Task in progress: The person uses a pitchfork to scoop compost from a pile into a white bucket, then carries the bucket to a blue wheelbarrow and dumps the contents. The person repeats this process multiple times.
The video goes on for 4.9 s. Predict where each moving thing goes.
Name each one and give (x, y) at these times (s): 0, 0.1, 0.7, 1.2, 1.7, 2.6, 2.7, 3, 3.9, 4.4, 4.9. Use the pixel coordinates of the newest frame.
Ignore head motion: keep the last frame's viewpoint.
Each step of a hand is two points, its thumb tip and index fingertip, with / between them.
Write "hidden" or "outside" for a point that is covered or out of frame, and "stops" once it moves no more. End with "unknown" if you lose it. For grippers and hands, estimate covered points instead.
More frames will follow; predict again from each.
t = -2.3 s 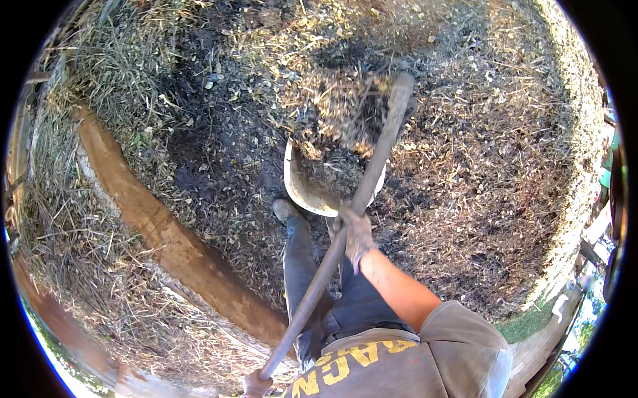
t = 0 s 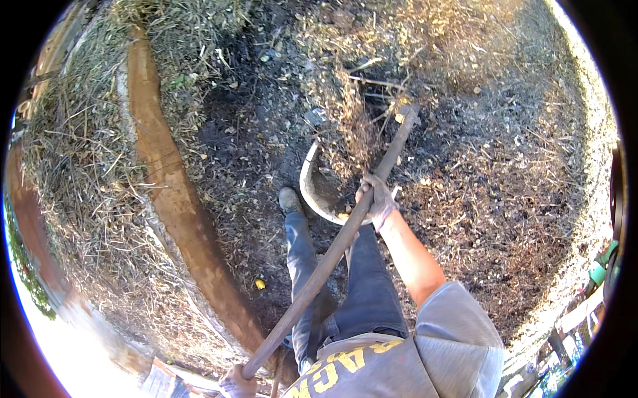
wooden-handled pitchfork: (357, 217) (349, 227) (254, 230) (300, 241) (368, 256) (381, 196) (383, 202) (411, 128) (441, 148) (396, 204) (391, 215)
left hand: (254, 373)/(241, 365) (238, 391)/(223, 385) (267, 395)/(260, 393) (287, 370)/(281, 365) (258, 375)/(251, 365) (298, 372)/(289, 366) (297, 373)/(288, 368) (320, 298)/(310, 291) (341, 276)/(334, 267) (291, 336)/(285, 330) (250, 368)/(243, 360)
right hand: (365, 175)/(368, 182) (352, 194)/(354, 199) (222, 229)/(229, 230) (271, 207)/(279, 205) (382, 210)/(387, 211) (356, 219)/(360, 218) (357, 223)/(362, 223) (412, 93)/(413, 99) (458, 100)/(458, 106) (396, 180)/(395, 181) (353, 254)/(354, 255)

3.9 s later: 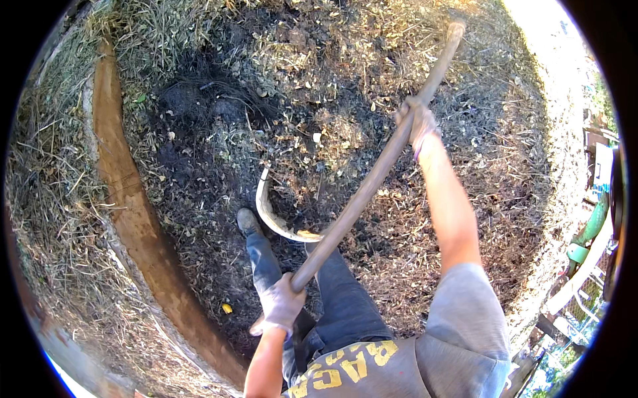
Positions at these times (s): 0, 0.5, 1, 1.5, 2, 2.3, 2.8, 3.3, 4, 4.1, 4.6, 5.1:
wooden-handled pitchfork: (391, 151) (352, 214) (349, 228) (404, 181) (420, 192) (375, 181) (402, 232) (353, 204) (326, 208) (318, 209) (328, 234) (266, 253)
left hand: (301, 291)/(293, 283) (258, 358)/(251, 352) (223, 394)/(214, 386) (290, 287)/(283, 281) (259, 294)/(255, 286) (248, 312)/(241, 305) (223, 316)/(219, 311) (189, 304)/(187, 297) (207, 287)/(202, 277) (185, 310)/(181, 302) (202, 337)/(199, 332) outside
right hand: (406, 104)/(407, 109) (349, 190)/(349, 192) (310, 268)/(311, 268) (421, 156)/(420, 158) (428, 170)/(427, 174) (380, 165)/(380, 168) (403, 214)/(403, 220) (352, 192)/(354, 195) (360, 175)/(361, 179) (331, 184)/(332, 188) (334, 210)/(334, 214) (228, 287)/(233, 289)

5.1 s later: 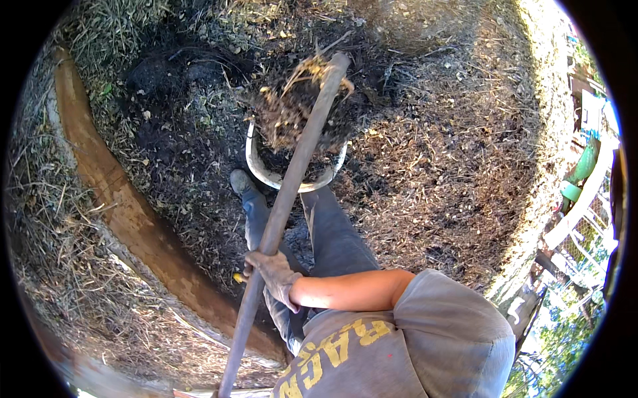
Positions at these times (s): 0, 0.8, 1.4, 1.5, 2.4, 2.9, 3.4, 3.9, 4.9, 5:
wooden-handled pitchfork: (284, 204) (365, 188) (304, 293) (323, 281) (282, 254) (316, 220) (321, 184) (388, 114) (353, 118) (341, 131)
left hand: (213, 387)/(205, 380) (204, 293)/(201, 283) (286, 357)/(277, 352) (303, 352)/(294, 347) outside (237, 384)/(236, 381) (282, 362)/(273, 359) (284, 284)/(275, 279) (304, 296)/(295, 295) (304, 316)/(294, 316)
right hand: (254, 245)/(258, 246) (387, 158)/(389, 163) (341, 160)/(345, 167) (346, 135)/(351, 143) (298, 251)/(302, 251) (305, 228)/(307, 228) (304, 210)/(306, 212) (394, 78)/(391, 81) (349, 73)/(347, 76) (334, 100)/(332, 101)

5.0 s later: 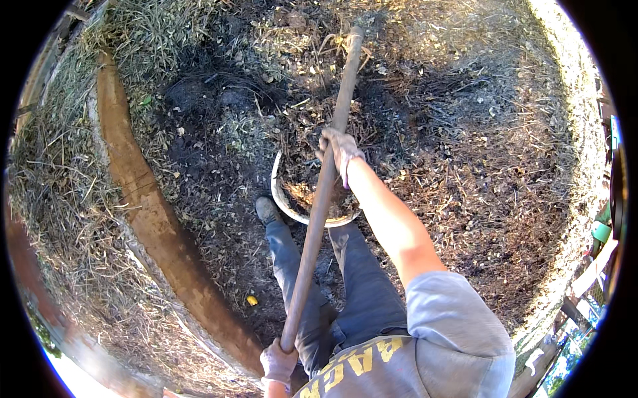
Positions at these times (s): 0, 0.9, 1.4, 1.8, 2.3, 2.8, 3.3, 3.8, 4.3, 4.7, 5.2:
wooden-handled pitchfork: (329, 164) (333, 204) (307, 251) (291, 206) (185, 120) (210, 99) (210, 99) (210, 99) (210, 99) hidden hidden
white plastic scoop bucket: (314, 189) (314, 189) (314, 189) (314, 189) (314, 189) (320, 165) (323, 165) (302, 164) (54, 142) hidden hidden
left hand: (296, 349)/(287, 348) (280, 385)/(269, 382) outside (229, 361)/(223, 355) (198, 230)/(195, 227) (262, 157)/(262, 158) (271, 153)/(273, 155) (213, 170)/(218, 166) (30, 144)/(49, 127) unknown
right hand: (326, 131)/(325, 133) (321, 212)/(327, 213) (264, 307)/(270, 306) (231, 247)/(240, 243) (272, 201)/(270, 199) (369, 173)/(366, 179) (367, 169)/(363, 176) (369, 171)/(362, 179) (424, 66)/(397, 78) unknown

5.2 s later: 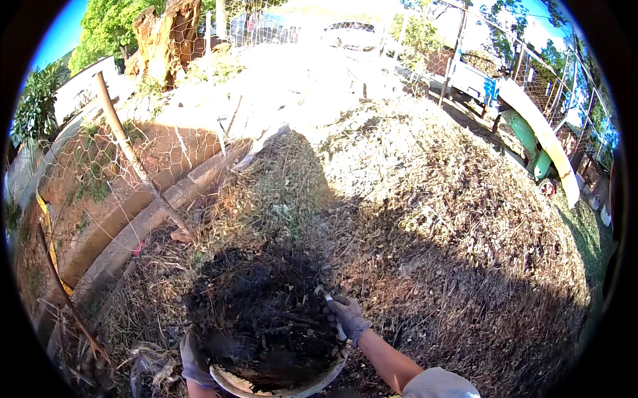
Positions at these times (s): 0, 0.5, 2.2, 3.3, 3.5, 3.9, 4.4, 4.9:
white plastic scoop bucket: (271, 338) (311, 160) (434, 43) (464, 47) (466, 51) (470, 58) (478, 55) (476, 61)
left hand: (193, 332)/(203, 328) (260, 135)/(263, 136) (412, 31)/(413, 32) (451, 39)/(452, 40) (454, 43)/(454, 43) (462, 49)/(462, 51) (469, 44)/(469, 43) (469, 51)/(469, 51)
right hand: (330, 302)/(326, 302) (367, 149)/(365, 151) (455, 47)/(453, 48) (479, 51)/(479, 53) (480, 53)/(480, 54) (483, 61)/(483, 62) (490, 55)/(489, 55) (487, 64)/(487, 65)

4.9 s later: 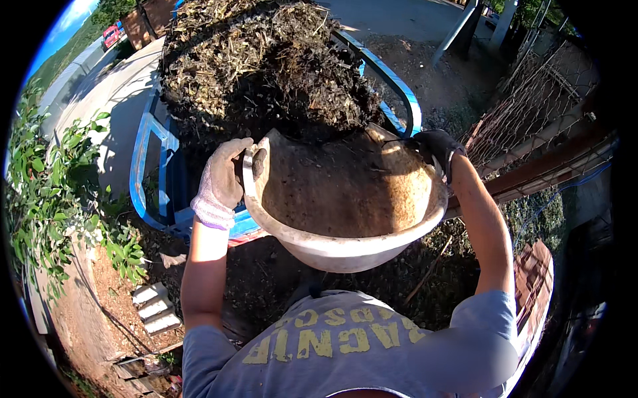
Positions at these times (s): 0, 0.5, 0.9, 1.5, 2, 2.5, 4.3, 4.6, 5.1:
white plastic scoop bucket: (344, 197) (331, 184) (343, 214) (358, 272) (364, 323) (387, 361) outside outside outside
left hand: (244, 157)/(247, 144) (212, 120)/(225, 110) (234, 172)/(249, 162) (306, 238)/(306, 227) (334, 276)/(334, 279) (310, 312)/(310, 316) outside outside outside
right hand: (412, 138)/(413, 147) (428, 114)/(422, 119) (425, 158)/(417, 158) (425, 266)/(418, 268) (408, 337)/(403, 333) (394, 378)/(400, 376) outside outside outside

